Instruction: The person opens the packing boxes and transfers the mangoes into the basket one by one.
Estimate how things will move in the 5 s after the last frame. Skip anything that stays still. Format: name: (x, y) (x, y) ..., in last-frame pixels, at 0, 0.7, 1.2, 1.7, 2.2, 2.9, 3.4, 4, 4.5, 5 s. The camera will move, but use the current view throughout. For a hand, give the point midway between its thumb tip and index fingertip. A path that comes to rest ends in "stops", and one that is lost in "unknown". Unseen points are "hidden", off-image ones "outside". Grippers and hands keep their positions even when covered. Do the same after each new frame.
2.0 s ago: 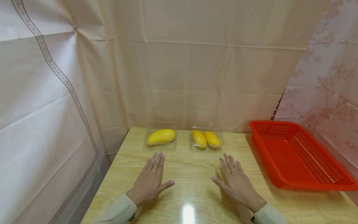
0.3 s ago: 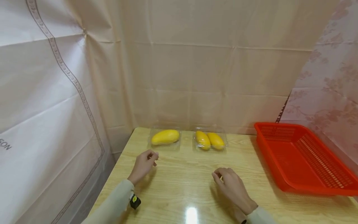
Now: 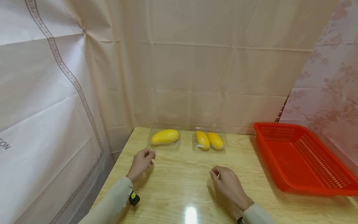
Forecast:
left hand: (156, 153) (162, 152) (176, 153) (187, 153) (195, 150) (198, 149) (199, 147) (200, 146) (198, 146) (197, 143)
right hand: (211, 173) (211, 169) (218, 164) (223, 162) (227, 158) (229, 154) (230, 150) (228, 146) (227, 145) (225, 147)

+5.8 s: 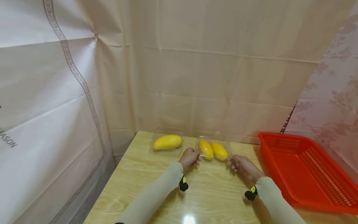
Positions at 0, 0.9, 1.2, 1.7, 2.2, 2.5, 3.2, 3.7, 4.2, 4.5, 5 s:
clear plastic clamshell box: (214, 149) (213, 158) (211, 160) (206, 168) (200, 176) (197, 181) (195, 185) stops
yellow mango: (219, 151) (219, 159) (218, 162) (213, 170) (208, 178) (206, 183) (204, 188) stops
yellow mango: (206, 149) (205, 157) (203, 160) (197, 169) (191, 176) (188, 181) (186, 186) stops
left hand: (201, 154) (198, 163) (196, 167) (189, 179) (182, 188) (179, 192) (175, 197) stops
right hand: (229, 159) (230, 168) (229, 172) (226, 180) (221, 190) (219, 196) (217, 203) (217, 204) (220, 203) (220, 204) (207, 206)

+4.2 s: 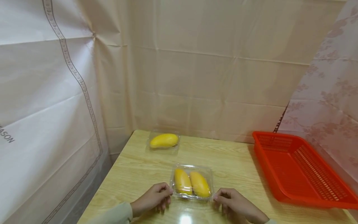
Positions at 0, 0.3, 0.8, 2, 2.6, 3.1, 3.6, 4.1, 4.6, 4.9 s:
right hand: (215, 199) (214, 200) (202, 202) (181, 195) (189, 194) (193, 194) (199, 194) (196, 194) (199, 194) (205, 194)

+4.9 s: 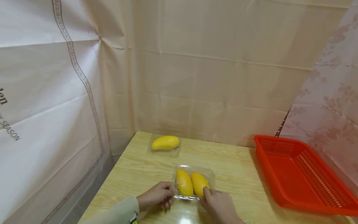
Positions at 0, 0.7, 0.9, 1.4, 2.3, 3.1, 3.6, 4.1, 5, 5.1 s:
right hand: (206, 196) (205, 200) (205, 200) (207, 202) (211, 191) (220, 178) (221, 174) (221, 171) (218, 169) (218, 169)

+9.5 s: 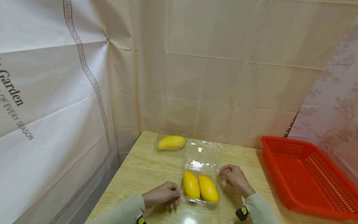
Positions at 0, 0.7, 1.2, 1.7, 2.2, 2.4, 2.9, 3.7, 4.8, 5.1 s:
right hand: (221, 171) (221, 172) (221, 173) (221, 174) (222, 175) (222, 175) (222, 175) (222, 175) (210, 189) (209, 191)

